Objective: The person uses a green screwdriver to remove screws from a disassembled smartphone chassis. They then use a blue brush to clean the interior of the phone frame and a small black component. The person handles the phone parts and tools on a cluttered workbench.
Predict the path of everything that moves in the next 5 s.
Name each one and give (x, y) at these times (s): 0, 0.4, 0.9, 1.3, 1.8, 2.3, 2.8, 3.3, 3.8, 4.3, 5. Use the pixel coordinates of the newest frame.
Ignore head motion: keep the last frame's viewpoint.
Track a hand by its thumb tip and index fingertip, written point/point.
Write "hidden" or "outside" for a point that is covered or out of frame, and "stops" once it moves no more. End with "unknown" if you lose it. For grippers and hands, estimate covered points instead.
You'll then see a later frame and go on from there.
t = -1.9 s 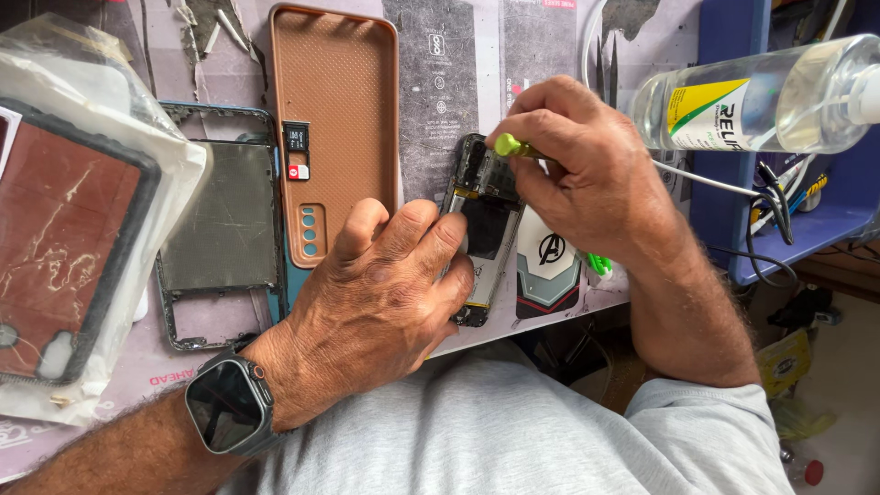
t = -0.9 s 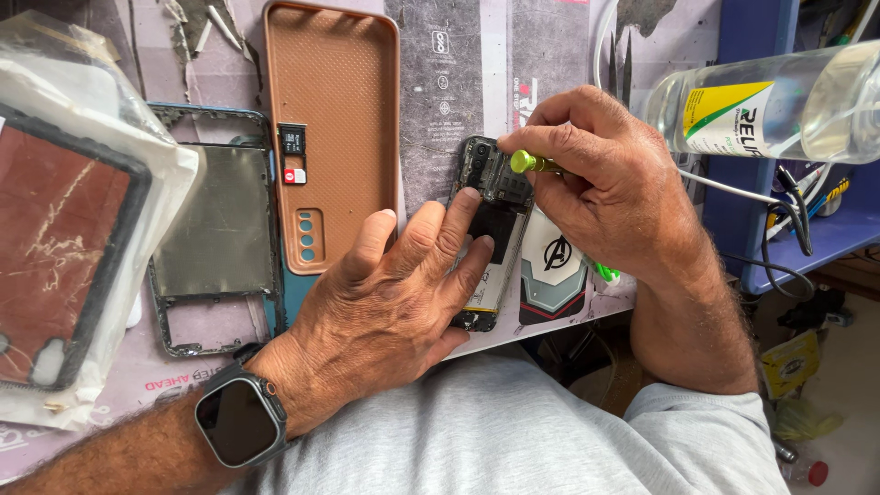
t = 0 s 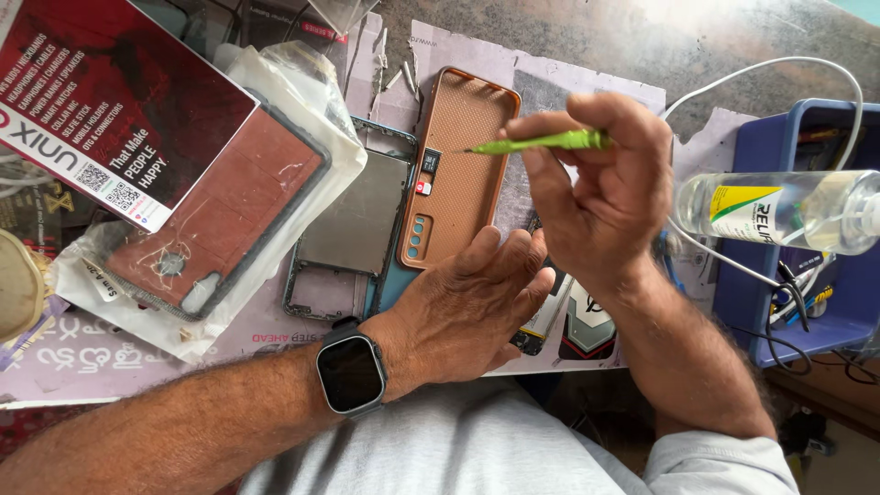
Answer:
green precision screwdriver: (536, 143) (515, 143) (505, 134) (613, 162) (653, 200) (646, 201) (641, 207) (639, 213) (636, 217) (687, 212) (702, 212)
opened smartphone chassis with battery: (547, 296) (551, 288) (554, 293) (578, 260) (578, 260) (578, 260) (578, 260) (578, 260) (578, 260) (596, 263) (571, 270)
left hand: (514, 351)/(543, 264) (522, 344)/(543, 259) (518, 344)/(548, 263) (532, 289)/(531, 262) (536, 222)/(539, 189) (532, 229)/(526, 204) (530, 219)/(529, 213) (525, 223)/(528, 218) (523, 224)/(520, 220) (567, 302)/(530, 233) (568, 262)/(533, 193)
right hand: (539, 145)/(586, 95) (517, 152)/(556, 107) (508, 138)/(543, 90) (630, 161)/(687, 116) (686, 199)/(747, 152) (679, 200)/(738, 154) (670, 204)/(732, 160) (660, 215)/(725, 173) (652, 224)/(720, 178) (714, 219)/(774, 182) (732, 214)/(796, 174)

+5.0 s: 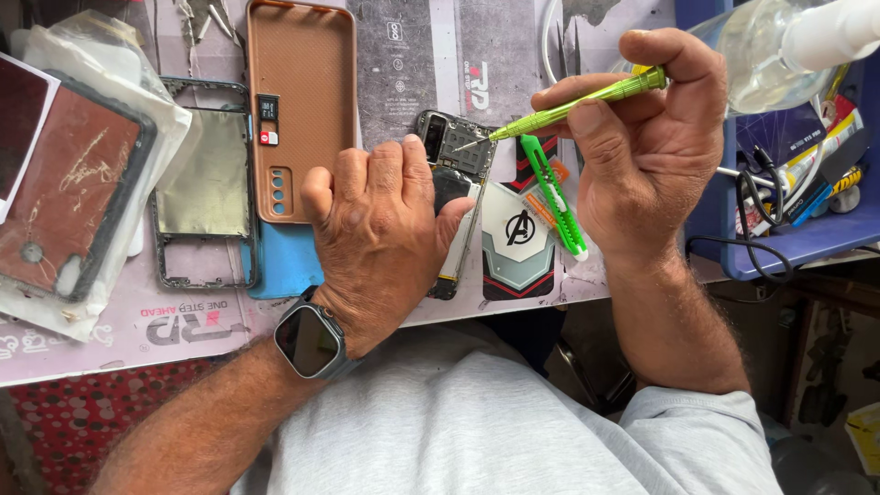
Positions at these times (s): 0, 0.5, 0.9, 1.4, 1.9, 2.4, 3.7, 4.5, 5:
green precision screwdriver: (564, 110) (519, 101) (481, 140) (476, 141) (474, 143) (456, 140) (465, 130) (447, 132) hidden
opened smartphone chassis with battery: (445, 205) (441, 194) (435, 183) (435, 182) (437, 185) (436, 183) (451, 187) stops
left hand: (472, 202)/(410, 140) (484, 244)/(441, 159) (481, 248)/(436, 160) (479, 248)/(436, 158) (481, 247)/(439, 160) (479, 252)/(439, 162) (468, 259)/(440, 176) (463, 262)/(436, 176) (446, 276)/(424, 235)
right hand: (590, 103)/(645, 38) (528, 106)/(565, 54) (496, 144)/(515, 92) (491, 152)/(502, 103) (487, 150)/(504, 101) (454, 154)/(464, 109) (458, 145)/(463, 87) (445, 130)/(436, 94) (510, 143)/(509, 139)

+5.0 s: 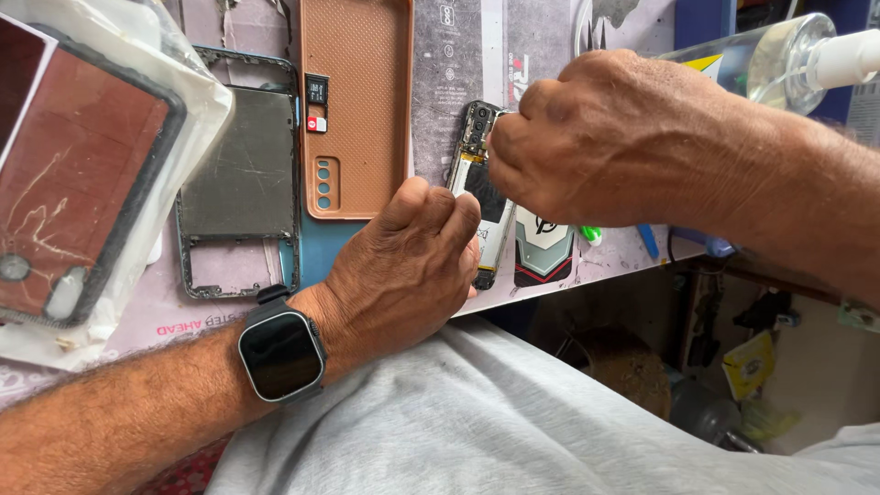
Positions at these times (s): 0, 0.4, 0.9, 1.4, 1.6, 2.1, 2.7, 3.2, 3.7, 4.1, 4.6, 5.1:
green precision screwdriver: hidden hidden hidden hidden hidden hidden hidden (597, 150) (518, 295) (507, 256) (543, 304) (576, 269)
opened smartphone chassis with battery: (480, 195) (485, 193) (488, 197) (492, 197) (492, 195) (495, 198) (496, 197) (497, 195) (524, 247) (524, 247) (501, 203) (478, 200)
left hand: (466, 282)/(442, 239) (458, 264)/(448, 248) (460, 267)/(447, 254) (464, 274)/(451, 257) (468, 269)/(465, 249) (463, 265)/(461, 251) (467, 270)/(460, 253) (480, 259)/(473, 205) (530, 271)/(519, 273) (455, 260)/(441, 234) (459, 234)/(406, 191) (467, 216)/(394, 157)
right hand: (541, 147)/(542, 143) (542, 161)/(528, 143) (533, 161)/(512, 145) (553, 152)/(536, 139) (564, 141)/(557, 146) (587, 151)/(579, 152) (534, 154)/(508, 130) (576, 147)/(574, 135) (535, 289)/(499, 274) (505, 271)/(499, 240) (532, 270)/(533, 261) (528, 269)/(524, 232)

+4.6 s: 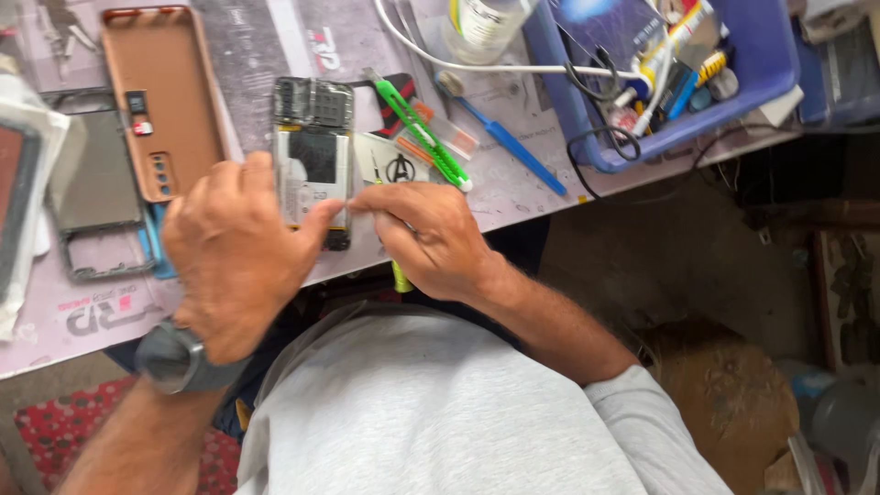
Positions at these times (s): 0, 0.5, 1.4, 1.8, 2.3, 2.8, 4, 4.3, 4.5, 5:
green precision screwdriver: (392, 245) (437, 211) (454, 107) (410, 125) (392, 129) (397, 134) (366, 156) (364, 157) (369, 157) (385, 167)
opened smartphone chassis with battery: (312, 161) (313, 168) (338, 208) (334, 191) (338, 183) (337, 182) (350, 192) stops
left hand: (338, 209)/(266, 177) (350, 194)/(266, 158) (359, 228)/(389, 184) (356, 173)/(394, 167) (361, 172)/(394, 159) (361, 171)/(392, 160) (367, 168)/(388, 137) (370, 181)/(391, 152) (370, 182)/(391, 154) (363, 181)/(383, 154)
right hand: (374, 216)/(356, 203) (387, 220)/(370, 187) (432, 143)/(504, 13) (397, 150)/(447, 76) (389, 151)/(423, 75) (394, 155)/(433, 83) (382, 162)/(384, 144) (382, 162)/(386, 148) (390, 163)/(393, 149) (403, 175)/(398, 166)

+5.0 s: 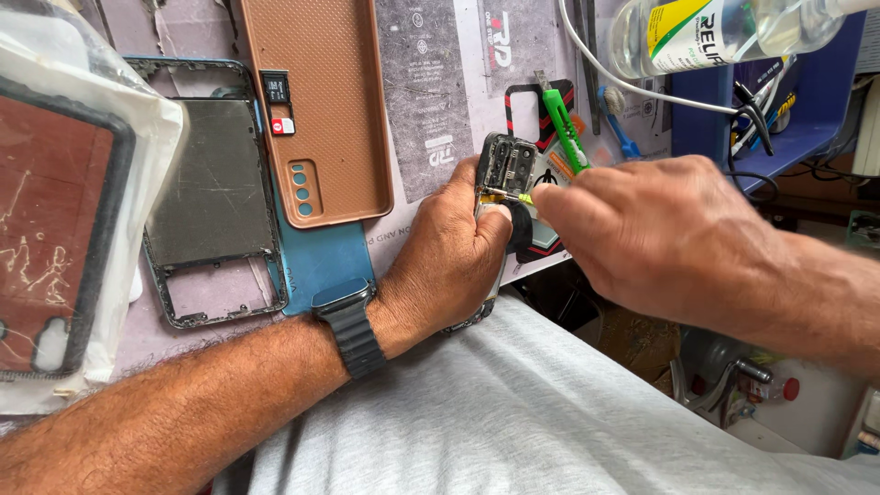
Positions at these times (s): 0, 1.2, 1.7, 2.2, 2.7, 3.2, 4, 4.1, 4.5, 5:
green precision screwdriver: (531, 199) (559, 205) (531, 197) (528, 193) (603, 184) (565, 192) (563, 186) (621, 167) (616, 145) (610, 124)
left hand: (492, 207)/(504, 167) (497, 204)/(507, 174) (495, 203)/(502, 178) (492, 203)/(501, 179) (497, 232)/(530, 179) (479, 241)/(520, 178) (489, 185)/(519, 176) (488, 181)/(522, 170) (492, 180)/(531, 172) (480, 185)/(515, 182)
right hand: (558, 217)/(552, 203) (551, 206)/(550, 186) (554, 211)/(551, 198) (552, 201)/(549, 188) (582, 196)/(594, 173) (529, 192)/(537, 172) (539, 195)/(546, 166) (584, 174)/(586, 157) (610, 167)/(591, 152) (593, 141)/(593, 108)

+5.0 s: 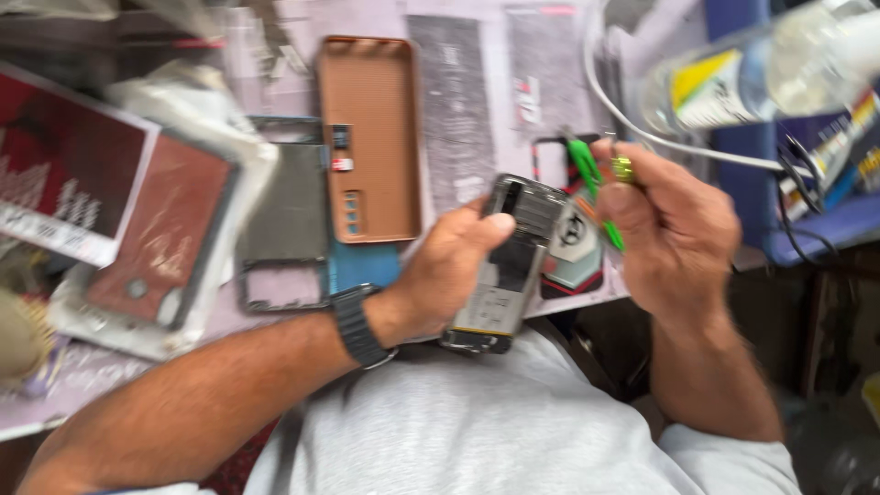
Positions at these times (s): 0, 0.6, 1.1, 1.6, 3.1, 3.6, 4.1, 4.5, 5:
green precision screwdriver: (622, 169) (449, 127) (350, 138) (367, 126) (536, 115) (553, 120) (553, 120) (553, 120) hidden
opened smartphone chassis with battery: (505, 264) (510, 252) (509, 238) (507, 223) (502, 281) (515, 275) (506, 277) (495, 258) (486, 233)
left hand: (503, 219)/(541, 220) (518, 220)/(517, 231) (521, 218)/(533, 236) (514, 220)/(527, 219) (490, 238)/(523, 228) (504, 220)/(533, 214) (483, 213)/(519, 213) (468, 199)/(492, 210) (449, 179)/(475, 199)
right hand: (605, 184)/(608, 155) (465, 134)/(459, 102) (337, 168)/(341, 107) (360, 161)/(385, 136) (542, 140)/(547, 137) (516, 198)/(507, 192) (586, 261)/(562, 222) (551, 269)/(540, 221) (524, 308)/(518, 259)

